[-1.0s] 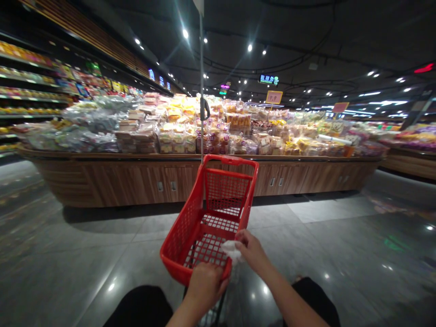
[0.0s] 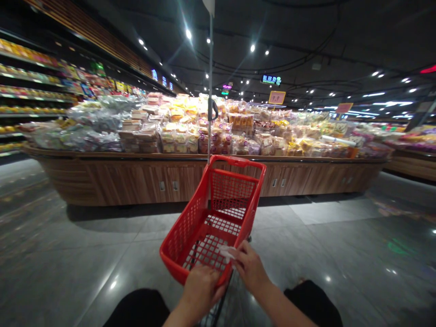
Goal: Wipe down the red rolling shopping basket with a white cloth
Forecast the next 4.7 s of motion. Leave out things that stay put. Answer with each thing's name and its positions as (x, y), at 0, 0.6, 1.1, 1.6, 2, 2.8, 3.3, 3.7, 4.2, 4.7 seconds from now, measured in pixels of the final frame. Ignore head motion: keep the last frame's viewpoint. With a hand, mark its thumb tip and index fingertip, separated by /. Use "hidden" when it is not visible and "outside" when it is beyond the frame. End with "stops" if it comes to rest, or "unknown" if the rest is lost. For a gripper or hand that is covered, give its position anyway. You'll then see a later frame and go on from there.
white cloth: (228, 253) (235, 236) (227, 239) (226, 239) (235, 230) (243, 218) (230, 230) (230, 229) (266, 198) (252, 210)
left hand: (221, 283)/(217, 287) (214, 284)/(209, 289) (222, 260)/(221, 256) (216, 259)/(214, 263) (211, 260)/(211, 261) (195, 265)/(194, 264) (214, 241)/(209, 244) stops
right hand: (236, 256)/(225, 247) (240, 242)/(232, 231) (228, 248)/(223, 237) (233, 244)/(223, 231) (239, 236)/(230, 221) (246, 230)/(238, 216) (238, 237)/(230, 221) (241, 234)/(234, 220) (269, 203)/(265, 194) (254, 222)/(246, 208)

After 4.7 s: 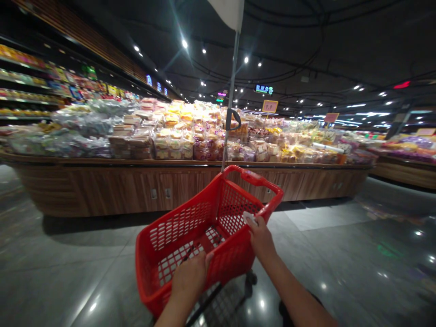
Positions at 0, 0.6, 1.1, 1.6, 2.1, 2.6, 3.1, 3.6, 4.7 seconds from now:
red rolling shopping basket with flag pole: (206, 240) (205, 241) (203, 239) (200, 240) (193, 242) (188, 240) (188, 241) stops
white cloth: (249, 219) (229, 234) (257, 213) (252, 219) (255, 221) (269, 216) (267, 230) (271, 224) (254, 219)
left hand: (208, 255)/(203, 259) (207, 254)/(201, 261) (200, 253)/(195, 257) (188, 254)/(185, 257) (199, 251)/(193, 245) (232, 233)/(225, 238) (231, 234)/(225, 240) (230, 235)/(224, 239) (224, 241)/(217, 245)
right hand: (252, 232)/(243, 217) (233, 247)/(224, 231) (260, 217)/(254, 207) (256, 224)/(248, 213) (260, 228)/(253, 215) (276, 223)/(268, 209) (266, 238)/(260, 233) (275, 228)/(269, 221) (258, 225)/(252, 231)

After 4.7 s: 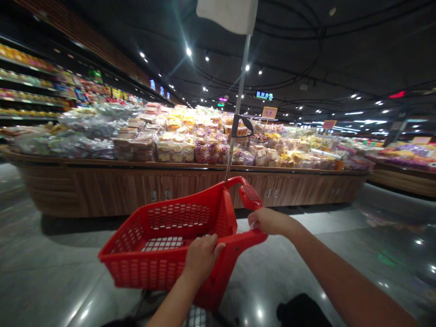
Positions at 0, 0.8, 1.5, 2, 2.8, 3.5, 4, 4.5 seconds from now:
red rolling shopping basket with flag pole: (186, 242) (187, 242) (188, 238) (191, 234) (194, 233) (192, 230) (190, 230) (188, 229)
white cloth: (252, 221) (255, 230) (248, 215) (254, 232) (246, 218) (234, 213) (232, 210) (230, 208)
left hand: (222, 242)/(216, 246) (217, 243)/(210, 249) (215, 245)/(210, 235) (243, 242)/(236, 242) (231, 248)/(226, 245) (244, 251)/(240, 233) (242, 250)/(240, 234) (239, 254)/(238, 237)
right hand: (255, 226)/(250, 232) (266, 240)/(255, 236) (254, 210)/(246, 211) (259, 246)/(254, 233) (255, 229)/(246, 221) (237, 219)/(236, 228) unknown

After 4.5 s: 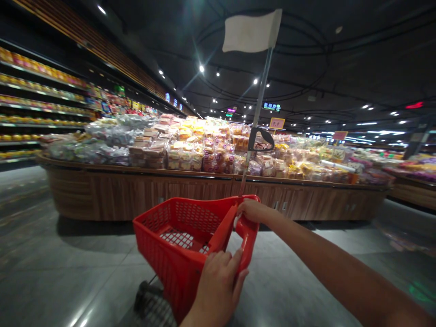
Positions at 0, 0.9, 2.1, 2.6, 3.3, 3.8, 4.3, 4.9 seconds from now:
red rolling shopping basket with flag pole: (194, 240) (197, 241) (211, 235) (211, 236) (212, 236) (209, 239) (206, 236) (206, 235)
white cloth: (236, 220) (244, 219) (242, 246) (247, 242) (255, 223) (252, 227) (236, 220) (240, 227)
left hand: (245, 272)/(244, 252) (235, 279)/(236, 259) (219, 263)/(216, 246) (230, 262)/(223, 247) (219, 267)/(215, 251) (211, 266)/(208, 252) (223, 256)/(208, 253) (220, 256)/(205, 251)
right hand: (245, 212)/(236, 219) (254, 223)/(241, 222) (245, 269)/(248, 247) (246, 261)/(249, 240) (264, 239)/(256, 220) (265, 234)/(254, 223) (246, 219)/(244, 224) (250, 230)/(241, 230)

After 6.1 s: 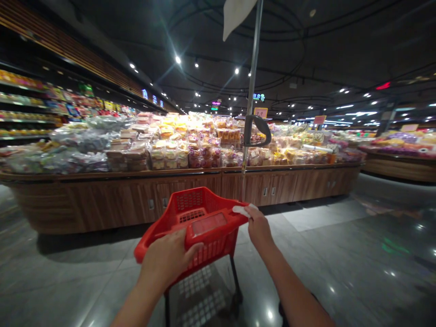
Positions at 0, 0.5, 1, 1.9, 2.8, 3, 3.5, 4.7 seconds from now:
white cloth: (240, 211) (240, 209) (240, 211) (229, 222) (218, 230) (217, 233) (220, 220) (224, 224)
left hand: (197, 241)/(185, 242) (190, 242)/(180, 238) (184, 241)/(176, 238) (220, 234)/(220, 226) (204, 247)/(206, 233) (205, 255)/(203, 236) (200, 262)/(191, 243) (187, 254)/(184, 240)
right hand: (253, 219)/(242, 207) (250, 211)/(240, 210) (250, 215)/(241, 212) (239, 232)/(227, 221) (229, 242)/(216, 230) (228, 242)/(218, 231) (224, 229)/(214, 222) (229, 234)/(221, 223)

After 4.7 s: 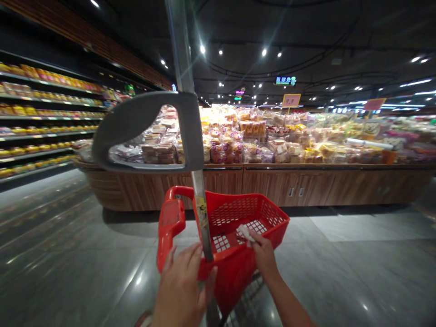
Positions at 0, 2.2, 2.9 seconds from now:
red rolling shopping basket with flag pole: (225, 239) (237, 251) (234, 248)
white cloth: (246, 233) hidden (213, 199)
left hand: (206, 269)/(204, 252) (194, 257)/(190, 262) (193, 257)/(190, 263)

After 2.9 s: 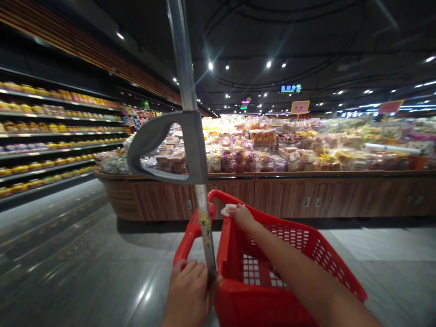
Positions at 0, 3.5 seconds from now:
red rolling shopping basket with flag pole: (259, 267) (263, 259)
white cloth: (229, 210) outside
right hand: (230, 216)/(225, 216) outside/(278, 311)

